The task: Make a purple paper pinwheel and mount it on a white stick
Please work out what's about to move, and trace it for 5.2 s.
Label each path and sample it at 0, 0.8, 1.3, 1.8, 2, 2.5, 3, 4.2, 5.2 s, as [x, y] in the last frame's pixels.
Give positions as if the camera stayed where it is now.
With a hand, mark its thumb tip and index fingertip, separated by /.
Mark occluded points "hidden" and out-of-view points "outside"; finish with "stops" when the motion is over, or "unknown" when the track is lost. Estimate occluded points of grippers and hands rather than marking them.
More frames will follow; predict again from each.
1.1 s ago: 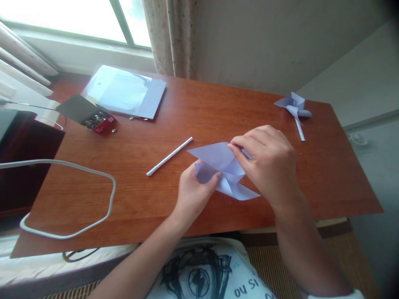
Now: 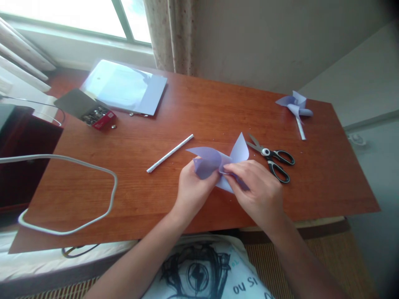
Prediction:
left hand: [222, 170]/[218, 168] [222, 167]/[218, 162] [223, 167]/[217, 163] [223, 168]/[217, 163] [223, 167]/[217, 163] [220, 166]/[215, 161] [222, 169]/[216, 164] [220, 175]/[218, 161] [220, 168]/[213, 157]
right hand: [229, 174]/[223, 173] [233, 171]/[229, 174] [230, 174]/[227, 175] [226, 172]/[227, 175] [226, 172]/[226, 175] [226, 175]/[223, 174] [230, 175]/[227, 174] [222, 169]/[217, 167] [226, 166]/[221, 167]

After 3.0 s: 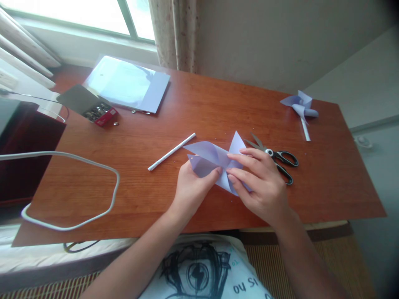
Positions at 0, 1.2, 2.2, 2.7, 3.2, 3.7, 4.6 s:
purple paper pinwheel: [223, 164] [221, 163] [219, 159] [219, 159] [218, 158] [217, 161] [215, 161]
left hand: [224, 169]/[218, 163] [222, 175]/[220, 161] [222, 168]/[215, 156] [220, 167]/[213, 156] [223, 168]/[216, 156] [221, 167]/[217, 161] [221, 168]/[214, 160]
right hand: [232, 175]/[229, 174] [224, 169]/[219, 167] [228, 166]/[223, 167] [227, 167]/[223, 166] [228, 165]/[223, 168] [227, 166]/[221, 168] [227, 168]/[217, 163]

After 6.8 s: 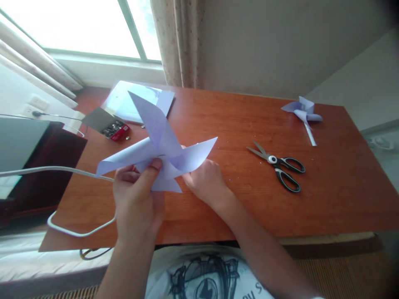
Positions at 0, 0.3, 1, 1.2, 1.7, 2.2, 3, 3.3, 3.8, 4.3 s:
purple paper pinwheel: [165, 154] [171, 153] [204, 150] [207, 151] [210, 154] stops
white stick: [192, 172] [195, 174] [255, 185] [246, 186] [232, 191] [231, 191] [230, 194] [221, 191] [217, 192] [214, 189]
left hand: [162, 159]/[151, 160] [172, 157]/[159, 158] [203, 154]/[193, 154] [207, 155]/[199, 156] [209, 157]/[201, 159] [209, 157]/[201, 159] [210, 158]/[202, 161] [210, 159]/[203, 161] [210, 160]/[200, 152] [210, 162]/[200, 153]
right hand: [183, 164]/[181, 152] [193, 160]/[194, 154] [254, 177]/[246, 175] [247, 178]/[237, 179] [230, 182]/[224, 183] [232, 180]/[221, 184] [233, 177]/[221, 185] [221, 174]/[214, 183] [218, 174]/[212, 186] [214, 178]/[210, 180]

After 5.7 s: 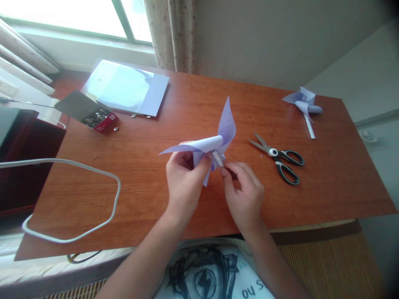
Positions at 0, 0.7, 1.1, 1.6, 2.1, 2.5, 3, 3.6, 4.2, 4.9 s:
purple paper pinwheel: [212, 147] [221, 143] [219, 146] [221, 148] [232, 147] [246, 141] [250, 139] stops
white stick: [221, 167] [230, 164] [229, 164] [233, 174] [242, 181] [251, 187] [252, 181] stops
left hand: [212, 153]/[203, 153] [216, 153]/[218, 148] [220, 155]/[219, 153] [224, 156]/[218, 157] [214, 152]/[214, 153] [201, 147]/[203, 148] [224, 156]/[225, 165] [232, 162]/[228, 168] [224, 157]/[224, 163] [226, 158]/[224, 165]
right hand: [225, 171]/[219, 168] [232, 162]/[225, 162] [232, 170]/[226, 166] [232, 174]/[224, 165] [236, 173]/[234, 176] [253, 164]/[247, 165] [254, 161]/[246, 168] [257, 163]/[250, 170] [257, 163]/[250, 172] [258, 163]/[250, 165]

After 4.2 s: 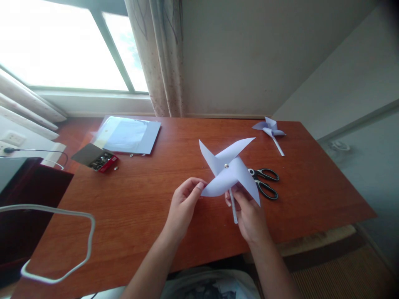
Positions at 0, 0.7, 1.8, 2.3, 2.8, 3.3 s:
white stick: [233, 202] [232, 202] [232, 192] [232, 193] [233, 193] [234, 204]
right hand: [232, 185]/[229, 194] [231, 185]/[229, 187] [228, 186]/[232, 184] [228, 187]/[232, 184] [229, 187]/[231, 184] [231, 188]/[229, 192]

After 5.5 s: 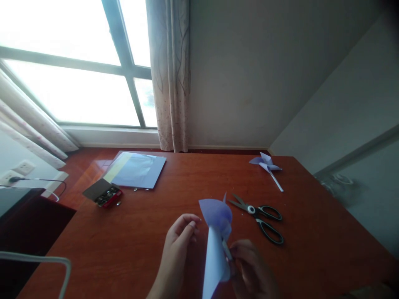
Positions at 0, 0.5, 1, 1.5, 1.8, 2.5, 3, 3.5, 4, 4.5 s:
purple paper pinwheel: hidden [211, 220] [210, 225] [205, 222] [200, 217] [202, 218] [211, 225] [214, 231] [215, 233] [218, 239]
white stick: hidden [227, 236] [222, 242] [219, 246] [237, 225] [213, 213] stops
left hand: [200, 223]/[199, 225] [193, 222]/[205, 216] [211, 230]/[205, 222] [205, 227]/[201, 222] [198, 220]/[194, 216] [201, 223]/[197, 218] [207, 227]/[204, 220] [211, 231]/[211, 223] [212, 233]/[211, 224] [215, 237]/[215, 226]

